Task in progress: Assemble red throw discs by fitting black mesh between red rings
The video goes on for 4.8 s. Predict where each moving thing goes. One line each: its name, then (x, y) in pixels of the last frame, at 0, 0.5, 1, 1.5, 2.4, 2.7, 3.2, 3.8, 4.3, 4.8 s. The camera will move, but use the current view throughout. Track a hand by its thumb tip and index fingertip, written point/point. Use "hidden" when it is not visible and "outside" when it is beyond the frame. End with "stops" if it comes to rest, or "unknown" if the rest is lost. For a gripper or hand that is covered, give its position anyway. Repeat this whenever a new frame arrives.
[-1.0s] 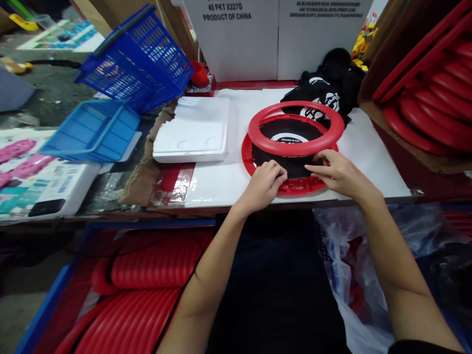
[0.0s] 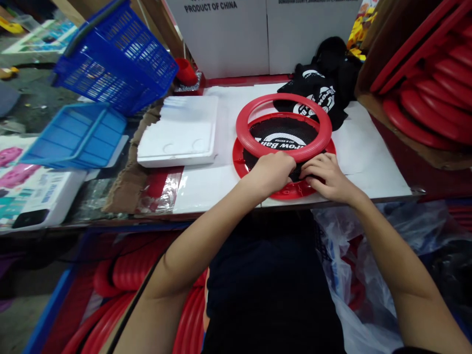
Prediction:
smooth red top ring: (283, 127) (283, 127) (283, 127) (283, 127) (283, 127) (283, 127) (273, 133) (247, 158) (230, 176) (271, 186)
red base ring with pegs: (284, 159) (286, 159) (283, 164) (281, 163) (280, 163) (280, 163) (277, 167) (271, 179) (278, 188) (280, 197)
black Throw Ball mesh: (283, 148) (286, 148) (281, 153) (279, 154) (278, 157) (278, 155) (275, 157) (269, 158) (274, 165) (282, 173)
left hand: (288, 178)/(289, 177) (288, 176)/(295, 177) (281, 195)/(294, 193) (283, 204)/(294, 205) (289, 203)/(293, 195) (270, 207)/(281, 200) (243, 216)/(240, 208) (269, 218)/(266, 188) (287, 215)/(281, 189) (275, 252)/(274, 215)
right hand: (308, 178)/(301, 180) (304, 174)/(300, 174) (310, 187)/(309, 191) (309, 191)/(306, 195) (308, 196)/(300, 193) (315, 202)/(301, 196) (291, 168)/(276, 160) (317, 191)/(294, 169) (345, 199)/(302, 168) (376, 232)/(356, 210)

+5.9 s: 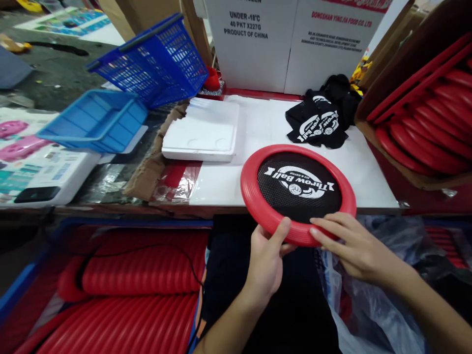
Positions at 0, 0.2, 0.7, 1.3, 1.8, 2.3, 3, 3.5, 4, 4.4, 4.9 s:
smooth red top ring: (298, 192) (295, 193) (291, 187) (291, 189) (284, 194) (274, 194) (294, 182) (300, 190) (331, 182) (317, 188) (311, 190)
red base ring with pegs: (298, 198) (294, 197) (289, 190) (289, 191) (282, 196) (271, 196) (291, 185) (294, 193) (301, 197) (295, 193) (292, 193)
black Throw Ball mesh: (299, 185) (295, 187) (291, 189) (291, 190) (284, 195) (279, 196) (292, 179) (295, 186) (304, 191) (294, 184) (292, 184)
left hand: (289, 218)/(284, 220) (283, 224)/(277, 228) (280, 225)/(272, 225) (280, 229)/(272, 229) (271, 231)/(263, 233) unknown
right hand: (339, 242)/(312, 231) (314, 254)/(298, 240) (329, 222)/(325, 216) (340, 214)/(332, 213) (329, 216)/(325, 209) (334, 214)/(326, 209) (336, 209)/(351, 191) (342, 209)/(350, 193) (340, 207)/(339, 194) (340, 205)/(331, 203) (341, 204)/(331, 205)

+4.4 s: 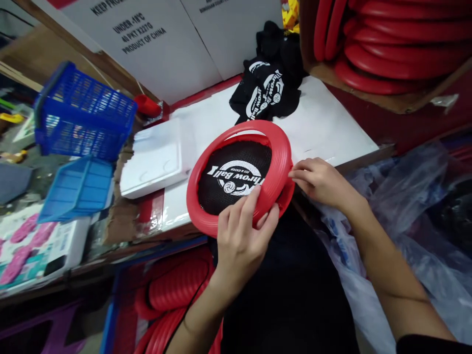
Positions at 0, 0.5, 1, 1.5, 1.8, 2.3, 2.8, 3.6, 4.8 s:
smooth red top ring: (240, 178) (239, 182) (240, 189) (226, 183) (183, 188) (152, 187) (156, 185) (178, 194) (248, 187)
red base ring with pegs: (243, 187) (241, 187) (240, 193) (223, 190) (199, 210) (176, 211) (169, 210) (183, 212) (249, 190)
black Throw Ball mesh: (237, 178) (236, 179) (237, 185) (219, 178) (190, 186) (174, 204) (164, 202) (173, 183) (250, 183)
left hand: (258, 218)/(277, 203) (265, 228)/(277, 214) (200, 246)/(195, 238) (198, 227)/(210, 211) (207, 240)/(212, 214) (186, 240)/(199, 209) (166, 239)/(190, 203) (145, 256)/(167, 222) (243, 225)/(245, 222)
right hand: (295, 180)/(287, 180) (298, 178)/(289, 182) (280, 230)/(265, 218) (276, 221)/(246, 197) (220, 215)/(194, 206) (206, 209)/(148, 192) (190, 197)/(157, 160) (272, 206)/(217, 190) (295, 225)/(290, 207)

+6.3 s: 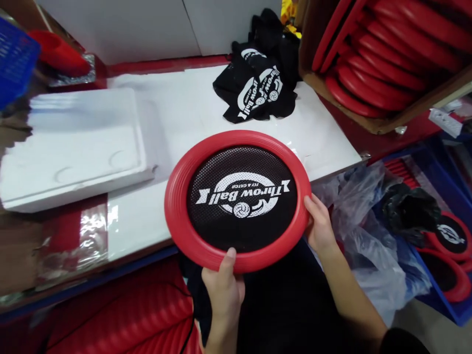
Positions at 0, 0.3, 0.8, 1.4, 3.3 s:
smooth red top ring: (238, 200) (240, 197) (242, 190) (266, 179) (227, 80)
red base ring with pegs: (238, 203) (240, 200) (242, 192) (266, 184) (227, 80)
black Throw Ball mesh: (243, 198) (244, 196) (245, 189) (264, 173) (230, 89)
left hand: (234, 244)/(224, 241) (235, 242)/(224, 240) (225, 235)/(217, 240) (232, 201)/(227, 203) unknown
right hand: (305, 197)/(299, 192) (304, 197)/(298, 193) (304, 209)/(296, 199) (308, 206)/(313, 175) outside

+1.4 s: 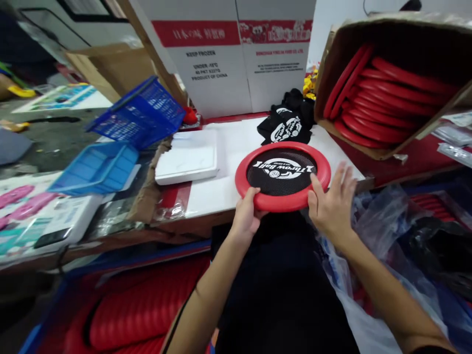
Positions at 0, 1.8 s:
smooth red top ring: (282, 175) (268, 124)
red base ring with pegs: (282, 178) (268, 124)
black Throw Ball mesh: (282, 171) (269, 128)
left hand: (260, 187)/(256, 191) (249, 51)/(246, 97)
right hand: (309, 194)/(312, 174) (306, 59)/(300, 79)

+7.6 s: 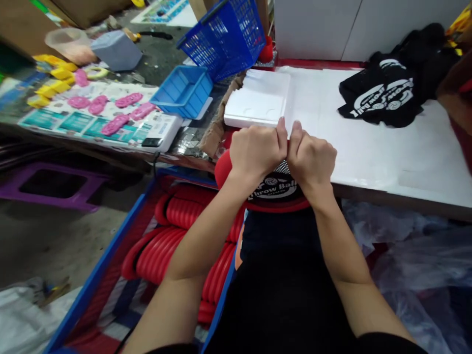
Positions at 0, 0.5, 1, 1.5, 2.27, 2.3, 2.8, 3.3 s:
smooth red top ring: (269, 175) (279, 229) (277, 232) (273, 228) (294, 93) (293, 97) (320, 137) (328, 128)
red base ring with pegs: (269, 177) (279, 239) (277, 243) (274, 237) (294, 93) (293, 97) (320, 137) (328, 142)
black Throw Ball mesh: (273, 184) (284, 220) hidden hidden (290, 102) (292, 104) (322, 144) hidden
left hand: (290, 126)/(284, 146) (264, 261)/(270, 225) (266, 259)/(262, 226) (209, 227)/(231, 221) (200, 87)/(226, 109) (207, 86)/(231, 109) (278, 102)/(267, 127) (298, 150)/(286, 124)
right hand: (293, 127)/(287, 144) (309, 255)/(303, 216) (298, 254)/(294, 228) (311, 252)/(303, 217) (384, 96)/(372, 108) (381, 99)/(368, 108) (427, 64)/(399, 100) (392, 142)/(429, 78)

